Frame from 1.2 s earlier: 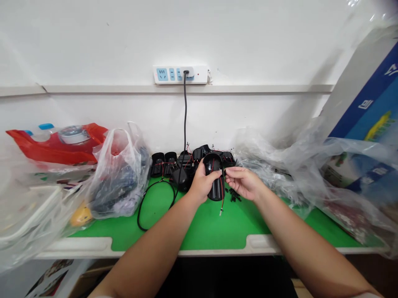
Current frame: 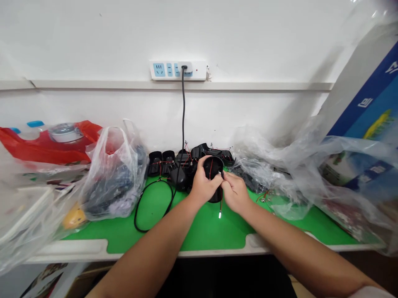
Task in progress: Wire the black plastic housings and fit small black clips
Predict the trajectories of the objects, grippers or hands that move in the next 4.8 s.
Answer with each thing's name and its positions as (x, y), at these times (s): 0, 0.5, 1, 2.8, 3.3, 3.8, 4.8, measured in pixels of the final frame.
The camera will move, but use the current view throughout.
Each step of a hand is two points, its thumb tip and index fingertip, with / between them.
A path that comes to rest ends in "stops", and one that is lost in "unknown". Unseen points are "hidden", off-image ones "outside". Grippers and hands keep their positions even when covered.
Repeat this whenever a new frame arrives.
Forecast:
black plastic housing with wires: (214, 176) (216, 180) (219, 188) hidden hidden hidden hidden
black plastic housing with wires: hidden hidden hidden hidden (229, 158) (221, 159) (212, 155)
left hand: (220, 174)/(212, 158) (221, 177)/(213, 159) (228, 177)/(221, 168) unknown
right hand: (223, 181)/(221, 187) (225, 183)/(219, 188) (230, 169)/(223, 158) (167, 177)/(172, 167) (237, 156)/(230, 156) (229, 158)/(224, 158) (220, 154)/(213, 156)

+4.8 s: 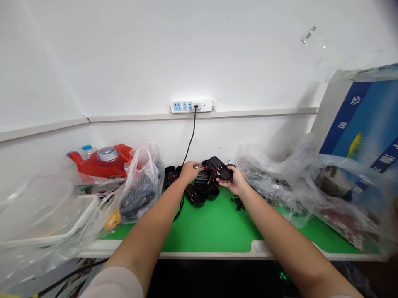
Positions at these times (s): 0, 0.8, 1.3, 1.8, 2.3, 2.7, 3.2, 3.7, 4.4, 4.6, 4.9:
black plastic housing with wires: (220, 169) (222, 161) (234, 173) (234, 202) (226, 199) (217, 196) (214, 194) (213, 193) (210, 188) stops
left hand: (202, 169)/(201, 165) (206, 164)/(204, 162) (222, 184)/(219, 181) (228, 191)/(229, 190) (231, 194)/(234, 194) (225, 190)/(222, 187) (222, 188)/(218, 187) (218, 186)/(213, 180) (215, 183)/(203, 171) stops
right hand: (227, 168)/(220, 169) (230, 160)/(223, 161) (241, 167)/(236, 167) (234, 186)/(231, 191) (234, 180)/(224, 177) (233, 173)/(229, 177) (234, 200)/(237, 201) (228, 184)/(225, 177) (220, 184)/(220, 181) stops

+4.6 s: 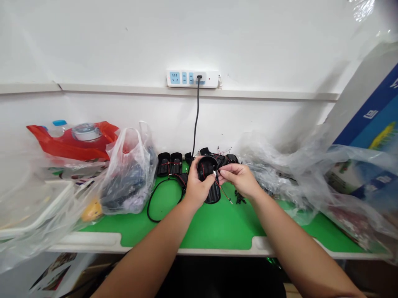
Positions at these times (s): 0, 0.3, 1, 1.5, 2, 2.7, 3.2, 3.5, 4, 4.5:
left hand: (216, 175)/(203, 157) (216, 174)/(204, 158) (217, 174)/(206, 159) (217, 175)/(205, 158) (217, 175)/(206, 158) (212, 175)/(202, 158) (212, 177)/(204, 162) (214, 175)/(206, 164) (228, 186)/(224, 172) (230, 187)/(224, 168)
right hand: (221, 174)/(219, 171) (224, 174)/(220, 172) (221, 176)/(219, 175) (220, 176)/(219, 176) (219, 176)/(219, 177) (216, 180)/(212, 184) (215, 184)/(208, 181) (217, 177)/(211, 177) (226, 171)/(221, 159) (225, 175)/(222, 164)

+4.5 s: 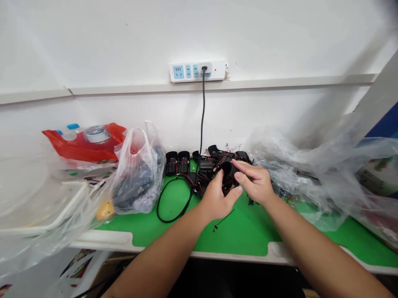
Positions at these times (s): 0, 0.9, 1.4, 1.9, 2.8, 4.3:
black plastic housing with wires: (226, 178) outside hidden hidden hidden hidden
black plastic housing with wires: hidden (203, 199) (214, 203) (231, 209) (223, 163) (219, 174)
left hand: (242, 188)/(235, 166) outside/(137, 283) unknown
right hand: (236, 175)/(232, 163) (206, 210)/(199, 195) (228, 189)/(222, 186) (241, 188)/(230, 186) (239, 172)/(238, 178) (249, 180)/(244, 180)

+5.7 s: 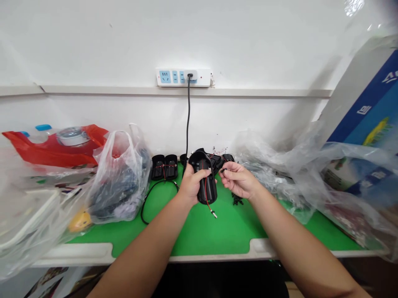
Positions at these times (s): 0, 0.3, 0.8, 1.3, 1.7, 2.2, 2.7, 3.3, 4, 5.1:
black plastic housing with wires: (204, 177) (206, 180) (208, 180) (207, 179) (206, 178) (206, 180) (205, 179) (213, 179) (240, 206) hidden
black plastic housing with wires: (228, 159) (228, 159) (228, 159) (228, 159) (228, 159) (228, 159) (228, 159) (228, 159) (227, 159) (247, 134)
small black clip: (221, 170) (217, 172) (218, 173) (215, 172) (214, 173) hidden hidden hidden hidden hidden
right hand: (225, 175)/(223, 169) (221, 173)/(218, 173) (220, 175)/(217, 175) (216, 174)/(217, 182) (214, 179)/(211, 185) (215, 181)/(210, 185) (215, 172)/(208, 168) (220, 171)/(216, 157) (225, 166)/(225, 164) (245, 157)/(241, 151)

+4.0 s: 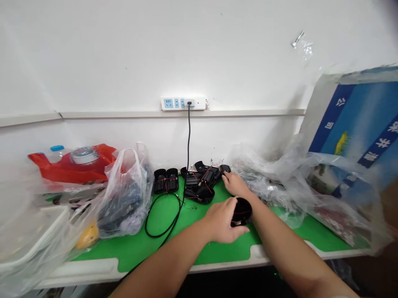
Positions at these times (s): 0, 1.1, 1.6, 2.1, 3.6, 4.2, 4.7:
black plastic housing with wires: (225, 171) (240, 147) (229, 155) (227, 163) (214, 189) (215, 194) (213, 193)
left hand: (249, 232)/(243, 205) outside outside unknown
right hand: (224, 176)/(223, 175) (240, 168)/(237, 163) (235, 176)/(231, 172) (240, 175)/(237, 176) (238, 201)/(233, 201) (228, 189)/(227, 189) (223, 184)/(221, 185)

